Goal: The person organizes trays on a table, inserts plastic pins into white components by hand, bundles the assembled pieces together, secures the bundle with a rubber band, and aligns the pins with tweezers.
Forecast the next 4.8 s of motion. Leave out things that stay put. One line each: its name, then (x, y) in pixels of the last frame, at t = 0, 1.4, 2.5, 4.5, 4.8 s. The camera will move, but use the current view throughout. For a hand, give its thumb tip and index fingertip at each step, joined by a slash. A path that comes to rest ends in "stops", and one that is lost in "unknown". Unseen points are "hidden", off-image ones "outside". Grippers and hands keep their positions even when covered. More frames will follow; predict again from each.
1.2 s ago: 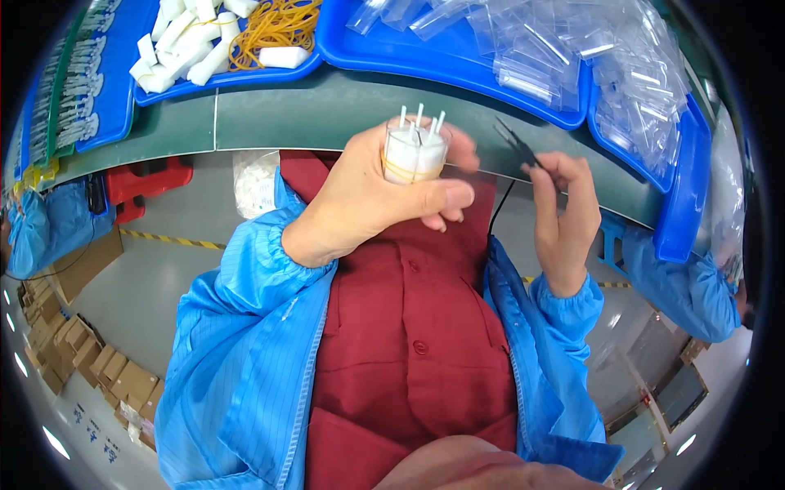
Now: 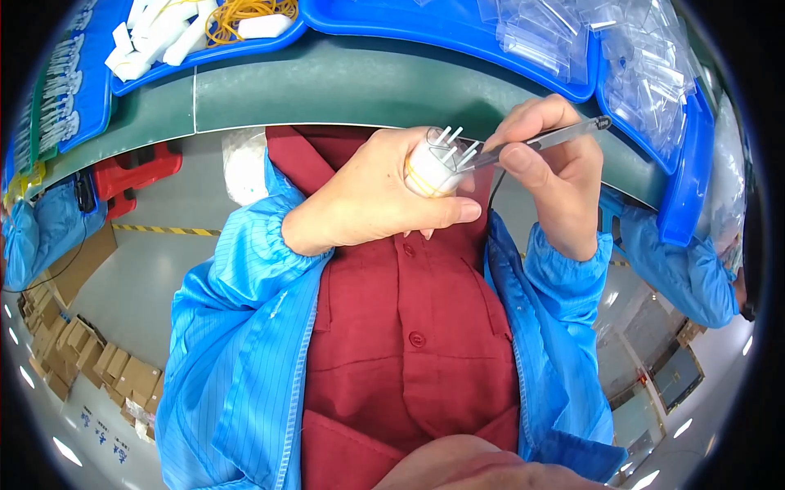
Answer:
rubber-banded bundle of white components with pins: (437, 164) (430, 177) (383, 143) (428, 112) (442, 149)
metal tweezers: (535, 143) (529, 149) (551, 118) (544, 104) (544, 104)
left hand: (480, 212)/(466, 184) (474, 227)/(459, 197) (366, 144)/(454, 89) (480, 177)/(432, 54) (426, 205)/(438, 80)
right hand: (509, 150)/(514, 126) (490, 162)/(496, 143) (552, 110)/(545, 93) (441, 152)/(487, 72) (448, 187)/(481, 90)

